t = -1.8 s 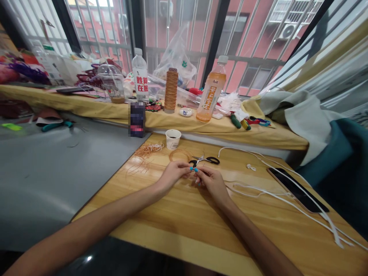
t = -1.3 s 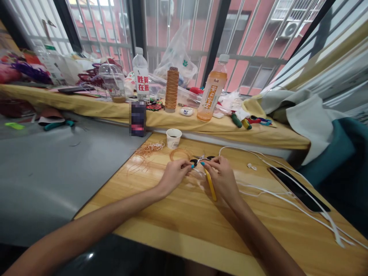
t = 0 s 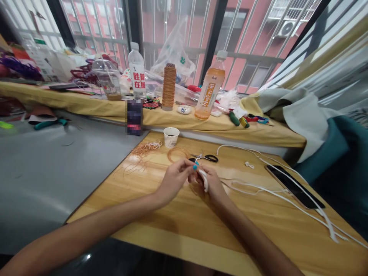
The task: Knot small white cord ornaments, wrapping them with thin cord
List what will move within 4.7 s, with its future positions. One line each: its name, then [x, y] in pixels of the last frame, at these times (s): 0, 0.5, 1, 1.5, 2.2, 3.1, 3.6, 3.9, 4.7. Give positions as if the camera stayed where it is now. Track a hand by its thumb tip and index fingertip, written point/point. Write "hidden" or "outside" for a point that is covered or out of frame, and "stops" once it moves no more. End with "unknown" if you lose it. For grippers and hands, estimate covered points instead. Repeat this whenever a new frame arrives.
small white cord knot wrapped with thin cord: [201, 173] [201, 171] [190, 163] [194, 177] [198, 166] [202, 167] [202, 165] [202, 167] [199, 168]
left hand: [196, 166]/[195, 170] [196, 178]/[199, 183] [188, 157]/[184, 162] [192, 169]/[194, 173] [197, 167]/[199, 168] [200, 162]/[206, 159] [200, 165]/[204, 152] [201, 164]/[202, 163] [196, 163]/[199, 164]
right hand: [198, 163]/[198, 177] [202, 169]/[204, 179] [188, 177]/[187, 184] [199, 180]/[197, 188] [197, 164]/[192, 167] [203, 164]/[201, 160] [204, 162]/[202, 161] [202, 163]/[200, 162] [200, 163]/[197, 165]

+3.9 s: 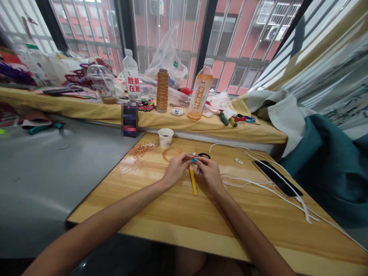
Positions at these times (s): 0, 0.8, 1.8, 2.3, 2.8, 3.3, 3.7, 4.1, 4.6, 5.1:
right hand: [194, 160]/[192, 159] [192, 160]/[190, 162] [199, 160]/[194, 164] [197, 162]/[195, 164] [194, 165]/[196, 163] [195, 165]/[194, 165] [193, 160]/[191, 163] stops

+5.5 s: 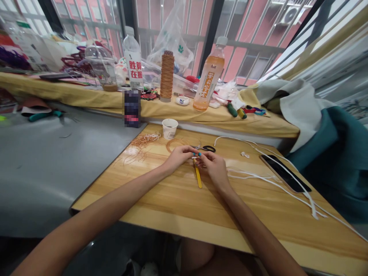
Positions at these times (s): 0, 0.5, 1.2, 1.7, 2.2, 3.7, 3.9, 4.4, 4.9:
right hand: [199, 154]/[197, 155] [199, 154]/[196, 156] [200, 155]/[196, 157] [199, 157]/[194, 155] [197, 162]/[194, 157] [203, 154]/[201, 155] [203, 155]/[199, 155] stops

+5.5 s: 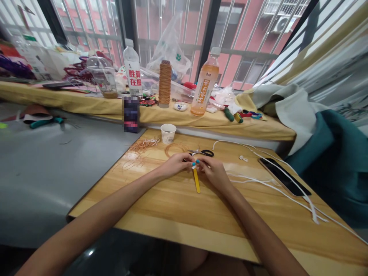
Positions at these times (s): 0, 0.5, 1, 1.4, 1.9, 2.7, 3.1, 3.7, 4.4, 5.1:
small white cord knot wrapped with thin cord: [195, 166] [196, 163] [195, 163] [195, 163] [196, 162] [200, 156] [201, 164] [199, 163] [197, 164] [190, 153]
left hand: [196, 164]/[195, 165] [194, 163]/[193, 163] [192, 161]/[198, 162] [195, 160]/[197, 161] [194, 159]/[194, 161] [194, 157]/[191, 160] [198, 166]/[198, 169] [194, 159]/[194, 163] [194, 161]/[198, 162] [184, 150]/[182, 153]
right hand: [199, 161]/[194, 164] [198, 162]/[193, 163] [193, 169]/[192, 162] [199, 163]/[195, 161] [200, 159]/[196, 160] [208, 155]/[208, 158] [201, 160]/[202, 164] [206, 159]/[205, 162] [197, 162]/[198, 168] [200, 158]/[199, 165]

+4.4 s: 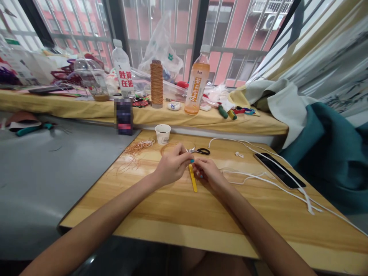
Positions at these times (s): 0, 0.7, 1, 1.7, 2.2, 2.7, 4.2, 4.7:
small white cord knot wrapped with thin cord: [193, 163] [184, 152] [187, 155] [190, 162] stops
left hand: [189, 160]/[193, 161] [179, 150]/[177, 153] [182, 150]/[181, 155] [188, 160]/[189, 159] [189, 161]/[190, 161] [187, 158]/[188, 159] [190, 158]/[188, 163] [190, 159]/[188, 162]
right hand: [193, 161]/[194, 167] [195, 157]/[195, 163] [197, 155]/[196, 162] [191, 158]/[190, 164] [193, 157]/[192, 159] [192, 157]/[191, 157] stops

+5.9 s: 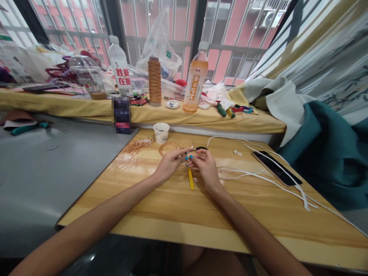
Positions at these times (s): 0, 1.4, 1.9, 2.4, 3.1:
left hand: [187, 158]/[192, 150] [188, 156]/[186, 154] [191, 159]/[188, 157] [187, 158]/[190, 156] [189, 156]/[185, 158]
right hand: [191, 156]/[198, 153] [188, 158]/[186, 157] stops

